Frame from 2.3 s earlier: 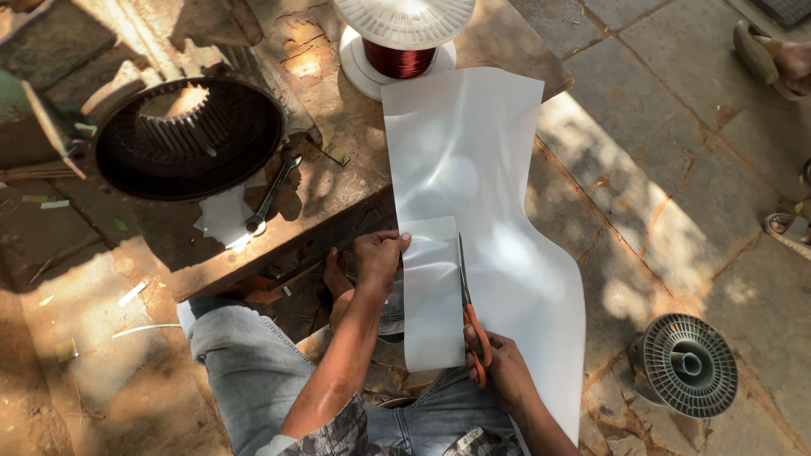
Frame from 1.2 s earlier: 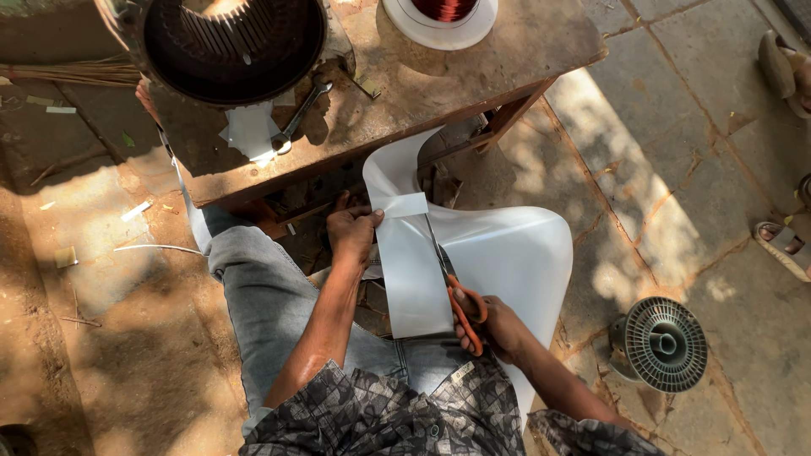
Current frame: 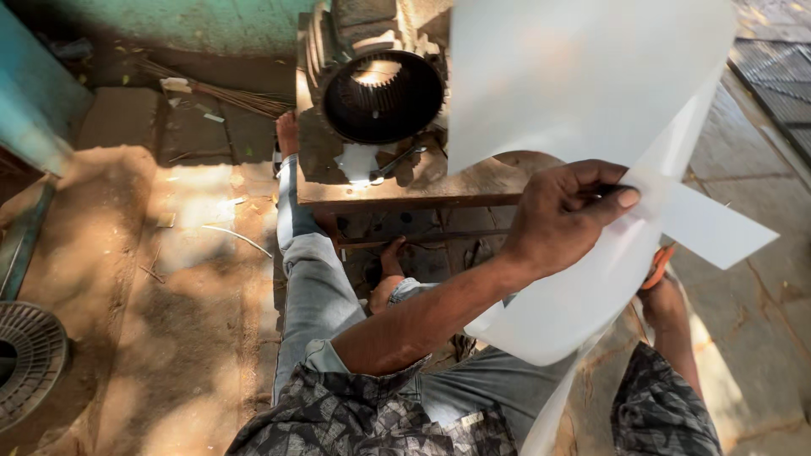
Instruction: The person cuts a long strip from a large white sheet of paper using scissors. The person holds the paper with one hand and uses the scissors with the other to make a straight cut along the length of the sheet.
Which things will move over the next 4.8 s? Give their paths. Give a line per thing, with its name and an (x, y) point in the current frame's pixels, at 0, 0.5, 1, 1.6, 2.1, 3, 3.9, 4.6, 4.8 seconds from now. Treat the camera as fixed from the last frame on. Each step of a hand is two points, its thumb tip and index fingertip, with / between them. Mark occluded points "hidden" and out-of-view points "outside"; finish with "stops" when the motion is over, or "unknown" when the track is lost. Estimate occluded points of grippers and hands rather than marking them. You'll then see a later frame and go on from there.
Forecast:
large white paper sheet: (589, 139) (608, 161) (545, 229) (557, 214) (734, 180) (515, 218) (503, 198) (514, 198) (508, 204)
orange-handled scissors: (658, 266) (675, 245) (701, 215) outside (721, 207) (625, 220) (526, 142) (526, 270) (517, 265)
small white paper strip: (703, 222) (735, 120) (592, 163) (488, 194) outside (462, 252) (471, 254) (469, 246) (467, 246)
left hand: (627, 198)/(632, 186) (638, 107)/(651, 95) (496, 141)/(500, 136) (460, 185)/(467, 171) outside (446, 242)/(445, 216) (453, 252)/(444, 224) (452, 248)/(457, 249) (452, 246)/(454, 245)
right hand: (639, 248)/(628, 252) (563, 215)/(548, 218) (700, 220)/(659, 209) (723, 216)/(729, 189) outside (597, 236)/(605, 240) (525, 157)/(544, 147) (497, 281)/(505, 284) (490, 281)/(493, 284)

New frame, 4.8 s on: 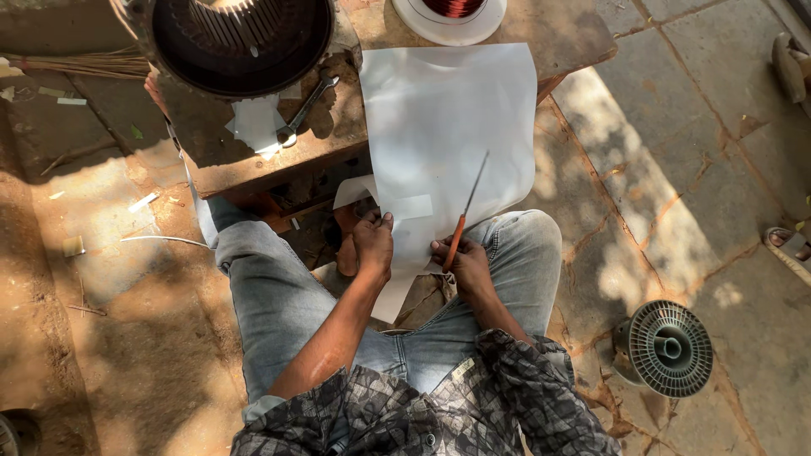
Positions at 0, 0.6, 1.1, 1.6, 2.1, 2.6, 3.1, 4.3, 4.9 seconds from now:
large white paper sheet: (444, 152) (451, 145) (451, 139) (451, 137) (450, 138) (453, 140) (448, 141) (451, 154) (452, 152)
orange-handled scissors: (463, 219) (466, 218) (466, 217) (465, 218) (464, 219) (462, 219) (464, 218) (452, 317) (443, 300)
left hand: (390, 211)/(393, 209) (391, 214)/(386, 205) (388, 217)/(376, 207) (385, 216)/(384, 214) (384, 217)/(383, 216) (381, 218)/(383, 217) (385, 217)/(382, 214) (380, 209)/(380, 200) (381, 211)/(379, 205)
right hand: (437, 242)/(441, 243) (434, 244)/(444, 241) (435, 246)/(444, 243) (436, 248)/(444, 243) (435, 248)/(444, 244) (434, 249)/(443, 245) (435, 247)/(441, 244) (471, 329)/(449, 351) (449, 315)/(448, 350)

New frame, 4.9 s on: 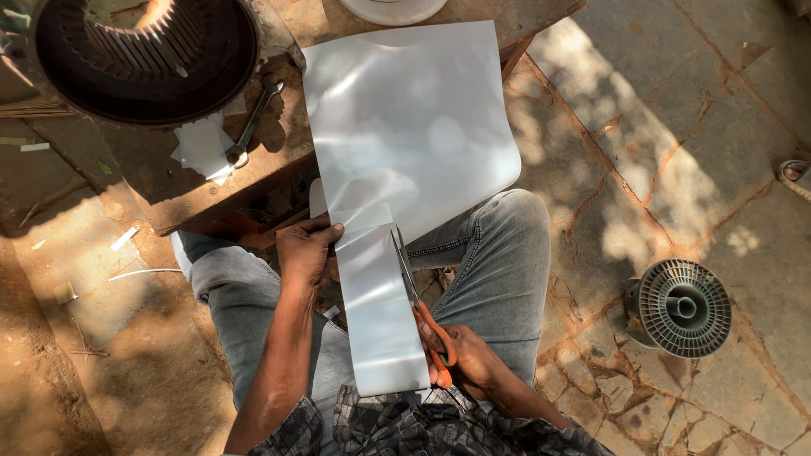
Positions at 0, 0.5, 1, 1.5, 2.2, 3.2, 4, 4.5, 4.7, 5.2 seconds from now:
large white paper sheet: (405, 149) (404, 148) (405, 151) (404, 146) (403, 142) (405, 139) (406, 135) (403, 128) (405, 132) (411, 143)
orange-handled scissors: (418, 308) (418, 313) (421, 313) (404, 284) (410, 276) (404, 273) stops
right hand: (425, 323)/(430, 359) (430, 325)/(424, 361) (428, 325)/(423, 360) (404, 304)/(405, 329) (408, 292)/(408, 315) (396, 296)/(403, 308) (397, 295)/(405, 311) (396, 293)/(404, 308) stops

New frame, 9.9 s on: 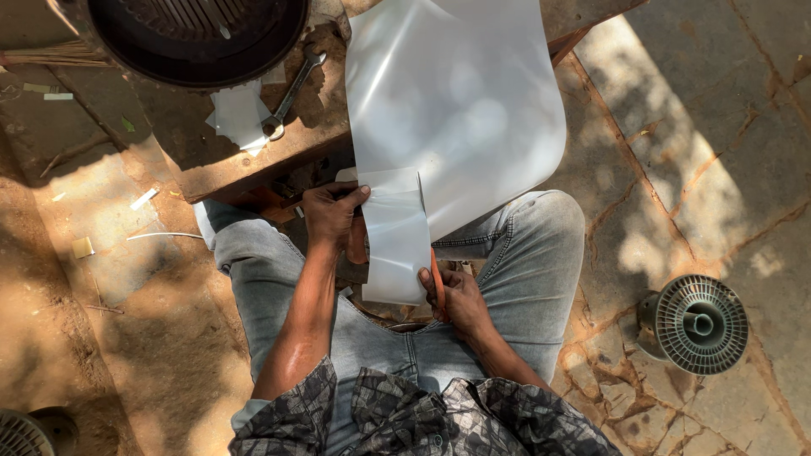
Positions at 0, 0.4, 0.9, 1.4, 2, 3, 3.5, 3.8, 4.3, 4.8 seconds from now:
orange-handled scissors: (432, 251) (431, 247) (432, 245) (431, 241) (432, 242) (433, 238) (434, 235) stops
small white paper strip: (388, 181) (389, 184) (388, 183) (389, 185) (391, 166) stops
left hand: (367, 190)/(364, 187) (368, 193)/(365, 189) (369, 192)/(365, 188) (369, 191)/(366, 188) (369, 174)/(366, 173) (364, 171)/(362, 171) (369, 172)/(367, 167) stops
right hand: (424, 273)/(428, 290) (421, 267)/(427, 286) (422, 264)/(426, 283) (421, 260)/(425, 280) (423, 261)/(426, 279) (425, 259)/(426, 273) (424, 253)/(426, 271) stops

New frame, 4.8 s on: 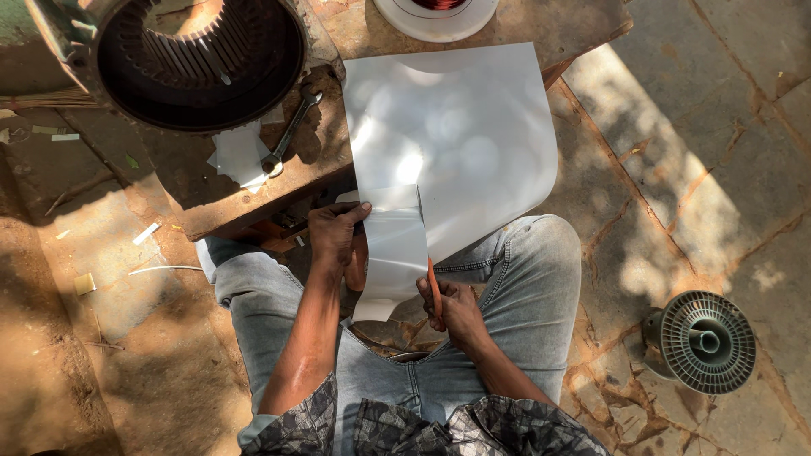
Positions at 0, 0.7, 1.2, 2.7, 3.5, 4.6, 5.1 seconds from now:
large white paper sheet: (446, 149) (445, 150) (450, 153) (445, 149) (442, 145) (436, 138) (432, 137)
orange-handled scissors: (430, 261) (429, 259) (432, 260) (434, 257) (435, 252) (435, 241) (434, 236)
small white paper strip: (388, 198) (387, 195) (389, 180) (394, 180) (388, 178) stops
left hand: (368, 207)/(365, 203) (367, 205)/(364, 201) (368, 188)/(363, 187) stops
right hand: (420, 282)/(428, 302) (418, 278)/(427, 297) (421, 279)/(424, 297) (424, 274)/(430, 296) (426, 270)/(434, 292) (427, 259)/(433, 280) (426, 254)/(435, 275)

